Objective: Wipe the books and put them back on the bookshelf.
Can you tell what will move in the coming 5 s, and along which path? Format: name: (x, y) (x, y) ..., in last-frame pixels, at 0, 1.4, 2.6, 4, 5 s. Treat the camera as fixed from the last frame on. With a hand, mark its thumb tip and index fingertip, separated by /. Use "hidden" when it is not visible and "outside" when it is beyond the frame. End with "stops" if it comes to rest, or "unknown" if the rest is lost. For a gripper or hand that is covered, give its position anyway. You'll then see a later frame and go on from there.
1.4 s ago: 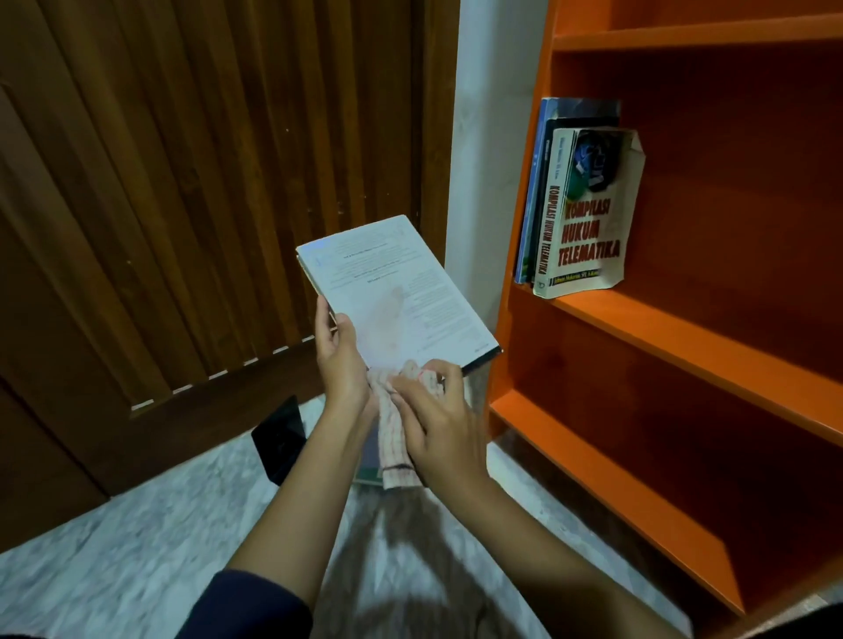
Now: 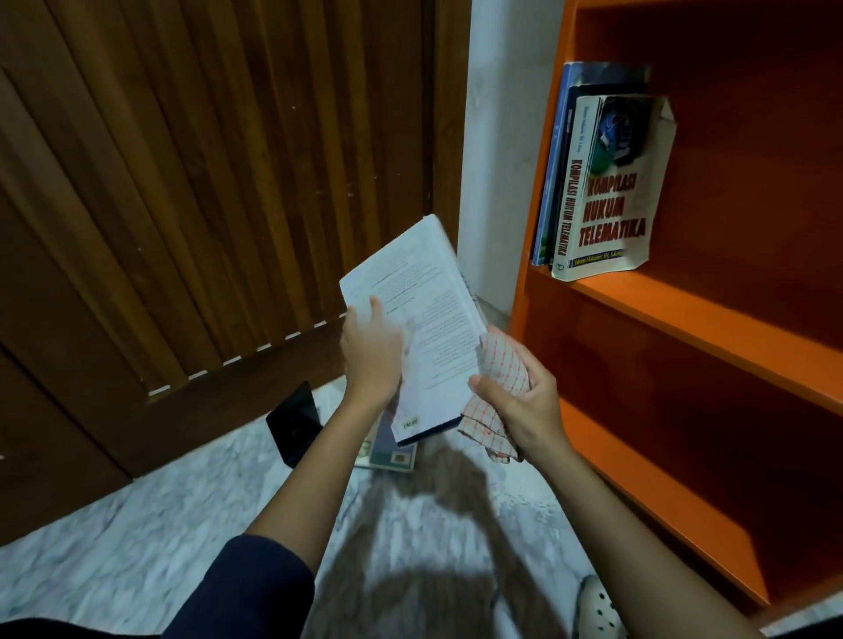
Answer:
white paperback titled Allah: (415, 327) (392, 336) (443, 351) (645, 200) (622, 188)
checkered cloth: (494, 395) (442, 427) (450, 376) (692, 226) (646, 218)
left hand: (400, 322)/(370, 291) (372, 316)/(322, 289) (383, 319)/(362, 289) (607, 152)/(600, 97) (607, 157)/(585, 122)
right hand: (470, 381)/(486, 334) (423, 417)/(433, 362) (445, 336)/(451, 332) (729, 157)/(719, 169) (666, 172)/(675, 169)

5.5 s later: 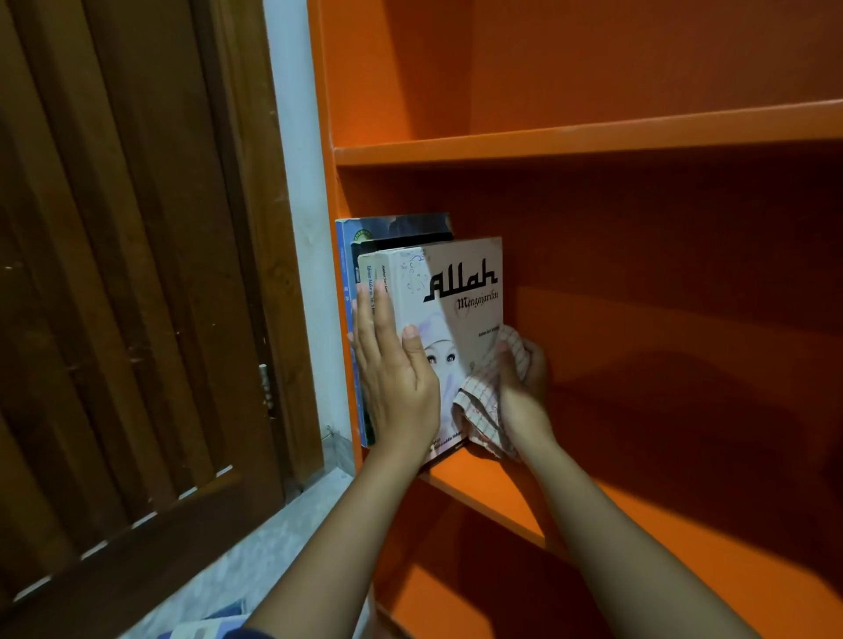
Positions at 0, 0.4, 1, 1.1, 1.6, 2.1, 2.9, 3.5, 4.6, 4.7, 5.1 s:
white paperback titled Allah: (450, 345) (444, 349) (465, 330) stops
checkered cloth: (487, 398) (493, 388) outside outside outside outside outside (235, 632) outside outside outside
blue and green book titled kolam hias: (208, 630) (208, 630) (208, 630) (208, 630) outside outside (155, 585) (89, 615) (190, 588) (193, 582) (139, 566)
left hand: (408, 323)/(376, 281) (374, 321)/(356, 290) outside/(147, 634) outside outside outside outside outside (29, 618)/outside (0, 619)/outside outside
right hand: (501, 342)/(508, 338) (500, 311)/(505, 323) (237, 629)/(262, 611) outside outside outside outside/(221, 602) (254, 519)/(270, 498) (143, 607)/(166, 576) (171, 617)/(193, 583) outside

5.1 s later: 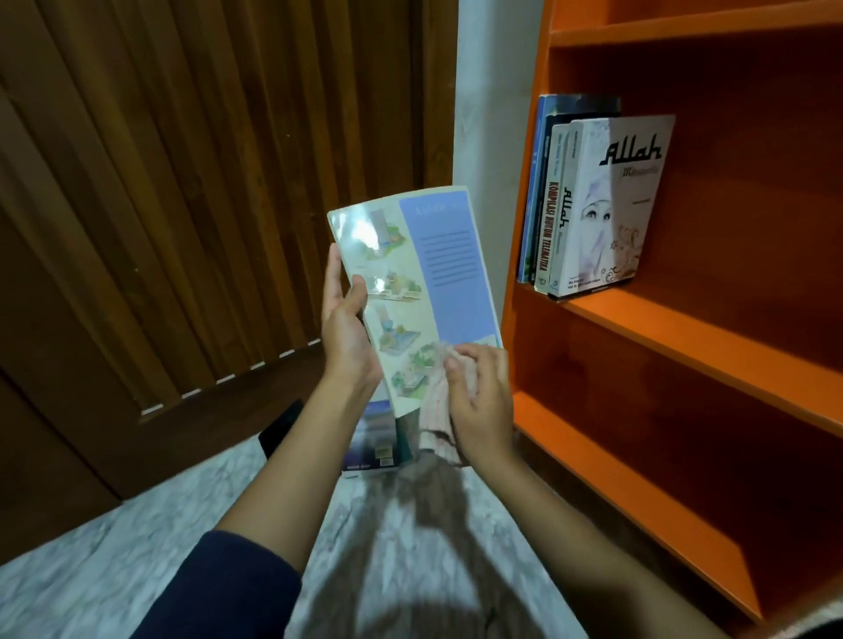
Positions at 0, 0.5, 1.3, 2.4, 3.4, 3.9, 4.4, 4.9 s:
checkered cloth: (443, 406) (500, 410) (452, 450) (517, 319) (433, 422) (527, 388) (652, 259) (639, 240)
blue and green book titled kolam hias: (416, 300) (425, 331) (407, 352) (457, 364) (432, 324) (469, 333) (608, 228) (619, 212)
left hand: (367, 279)/(344, 247) (365, 297)/(345, 263) (426, 310)/(365, 267) (399, 301)/(392, 270) (370, 300)/(355, 271) (423, 278)/(414, 247) (559, 173)/(545, 135) (619, 193)/(580, 141)
right hand: (449, 357)/(450, 350) (482, 365)/(493, 323) (443, 403)/(444, 367) (550, 277)/(554, 278) (445, 371)/(448, 366) (525, 338)/(530, 320) (671, 201)/(682, 184) (663, 192)/(677, 177)

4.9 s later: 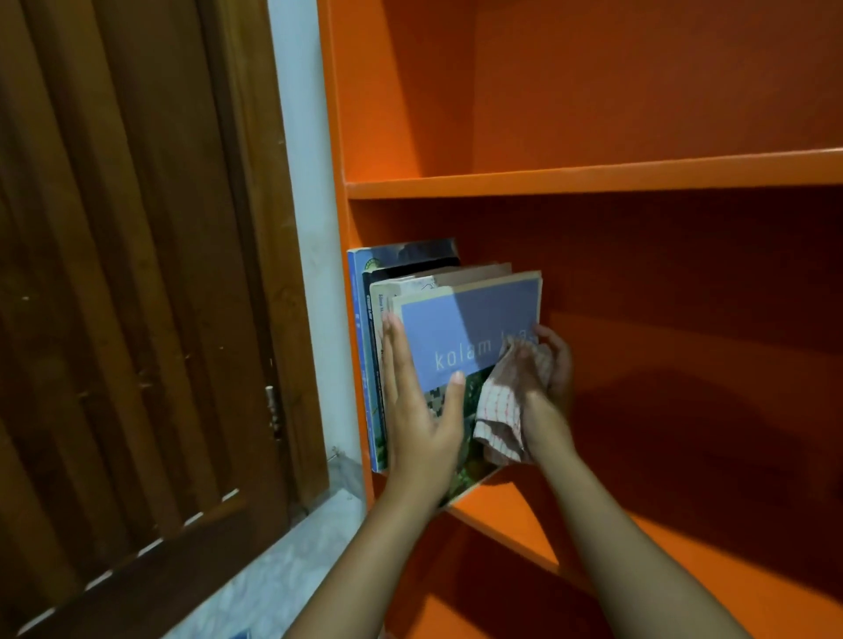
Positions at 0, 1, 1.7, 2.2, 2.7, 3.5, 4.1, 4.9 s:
checkered cloth: (506, 406) (457, 448) outside outside outside outside (247, 577) outside
blue and green book titled kolam hias: (472, 382) (471, 367) hidden hidden hidden (477, 362) stops
left hand: (463, 367)/(396, 311) (354, 403)/(343, 364) outside outside outside outside outside outside
right hand: (518, 345)/(529, 329) (467, 356)/(469, 355) outside outside outside outside (260, 480)/(282, 480) outside

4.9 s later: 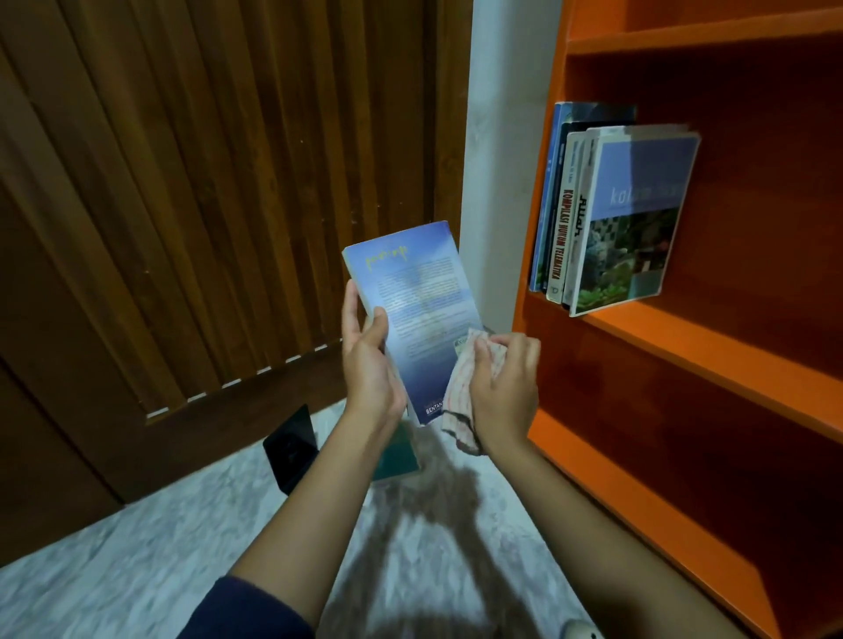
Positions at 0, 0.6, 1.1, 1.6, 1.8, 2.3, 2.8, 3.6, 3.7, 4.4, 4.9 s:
checkered cloth: (464, 393) (476, 441) (464, 460) (440, 496) (443, 465) (480, 334) (483, 388) (564, 363) (590, 334) (652, 282) (649, 280)
blue paperback titled Sang Pemimpi: (415, 320) (401, 350) (415, 367) (396, 355) (416, 373) (452, 392) (432, 376) (505, 322) (548, 290) (640, 234) (636, 232)
left hand: (386, 308)/(363, 280) (356, 328)/(342, 301) (393, 364)/(357, 327) (401, 345)/(348, 303) (380, 329)/(347, 290) (413, 334)/(396, 294) (383, 330)/(362, 297) (464, 259)/(449, 219) (513, 222)/(503, 177) (642, 227)/(607, 169) (630, 228)/(603, 174)
right hand: (483, 341)/(488, 345) (443, 383)/(451, 346) (448, 401)/(458, 369) (413, 428)/(416, 390) (435, 399)/(427, 388) (493, 280)/(501, 288) (500, 338)/(505, 345) (548, 299)/(548, 285) (591, 270)/(595, 255) (669, 229)/(681, 215) (664, 226)/(668, 213)

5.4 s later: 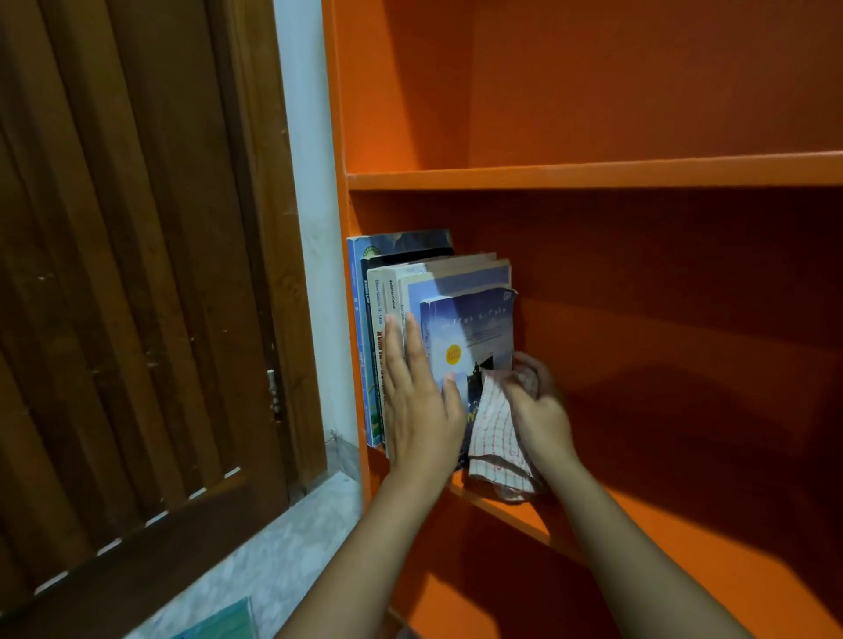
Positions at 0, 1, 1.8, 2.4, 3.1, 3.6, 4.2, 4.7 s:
checkered cloth: (499, 437) outside outside outside outside outside (35, 583) (129, 602)
blue paperback titled Sang Pemimpi: (469, 372) hidden hidden hidden hidden (440, 415) stops
teal paperback with author photo: (221, 623) (221, 623) outside outside (184, 587) (118, 533) (178, 594) (181, 571)
left hand: (448, 370)/(405, 311) outside outside outside outside/(43, 618) outside outside outside
right hand: (498, 370)/(507, 354) (223, 637)/(236, 633) outside outside outside/(237, 615) outside/(209, 586) outside/(44, 432) (123, 480)/(169, 478)

